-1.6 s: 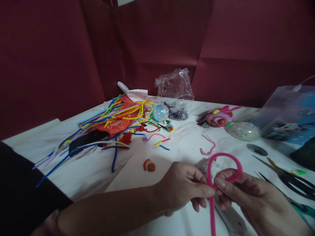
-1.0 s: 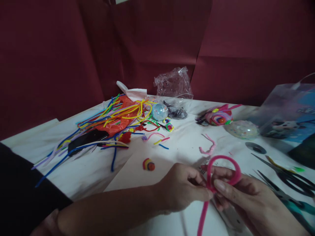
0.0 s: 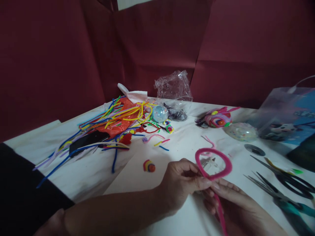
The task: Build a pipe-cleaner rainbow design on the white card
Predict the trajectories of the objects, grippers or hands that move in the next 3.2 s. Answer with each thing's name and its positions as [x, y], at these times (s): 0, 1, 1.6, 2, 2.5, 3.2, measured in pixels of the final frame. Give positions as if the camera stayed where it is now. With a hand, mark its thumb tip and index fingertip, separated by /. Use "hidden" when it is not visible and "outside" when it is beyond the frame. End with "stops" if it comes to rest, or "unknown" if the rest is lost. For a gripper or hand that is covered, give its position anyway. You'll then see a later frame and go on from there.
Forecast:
hot pink pipe cleaner: [207, 176] [194, 160] [195, 160] [198, 164] [202, 164] [192, 164]
left hand: [215, 181]/[207, 183] [208, 179]/[203, 183] [208, 180]/[204, 183] [211, 184]/[204, 186] [196, 160]/[191, 160] [206, 179]/[202, 184]
right hand: [209, 182]/[205, 187] [209, 186]/[204, 185] [209, 184]/[203, 188] [210, 183]/[210, 193] [215, 179]/[215, 187] [210, 183]/[208, 193]

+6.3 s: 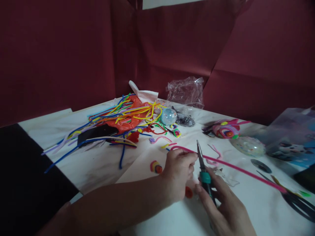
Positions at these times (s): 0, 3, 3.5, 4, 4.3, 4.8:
hot pink pipe cleaner: [207, 158] [190, 149] [192, 150] [194, 147] [204, 154] [214, 153]
hot pink pipe cleaner offcut: hidden [289, 200] [289, 200] [270, 189] [249, 177] [262, 189]
teal-handled pliers: [205, 176] outside hidden hidden hidden hidden
left hand: [200, 157]/[191, 160] [207, 160]/[203, 162] [208, 163]/[204, 166] [213, 164]/[211, 165] [219, 182]/[216, 185] [218, 196]/[218, 201]

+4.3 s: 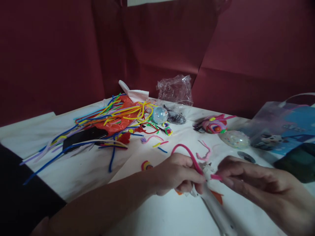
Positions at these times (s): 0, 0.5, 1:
hot pink pipe cleaner: [190, 152] [200, 150] [194, 138]
hot pink pipe cleaner offcut: [218, 177] [232, 187] [221, 149]
left hand: [204, 180]/[202, 182] [204, 193]/[204, 198] [199, 169]/[197, 178]
right hand: [224, 181]/[218, 183] [212, 185]/[210, 194] [229, 156]/[229, 177]

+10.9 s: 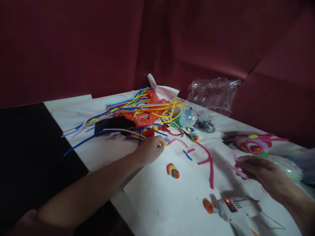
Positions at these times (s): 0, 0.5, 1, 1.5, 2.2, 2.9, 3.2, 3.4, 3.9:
short yellow pipe cleaner piece: [166, 144] [163, 146] [161, 149] [158, 151] stops
light pink bent pipe cleaner: [240, 172] [229, 180] [210, 195] [206, 192] [198, 184] stops
left hand: [162, 147]/[164, 149] [181, 159]/[176, 162] [180, 171]/[174, 171] [170, 165]/[168, 167] [165, 169]/[165, 173] [167, 171]/[168, 168] [168, 171]/[168, 167] [167, 171]/[168, 168] [170, 173]/[167, 167]

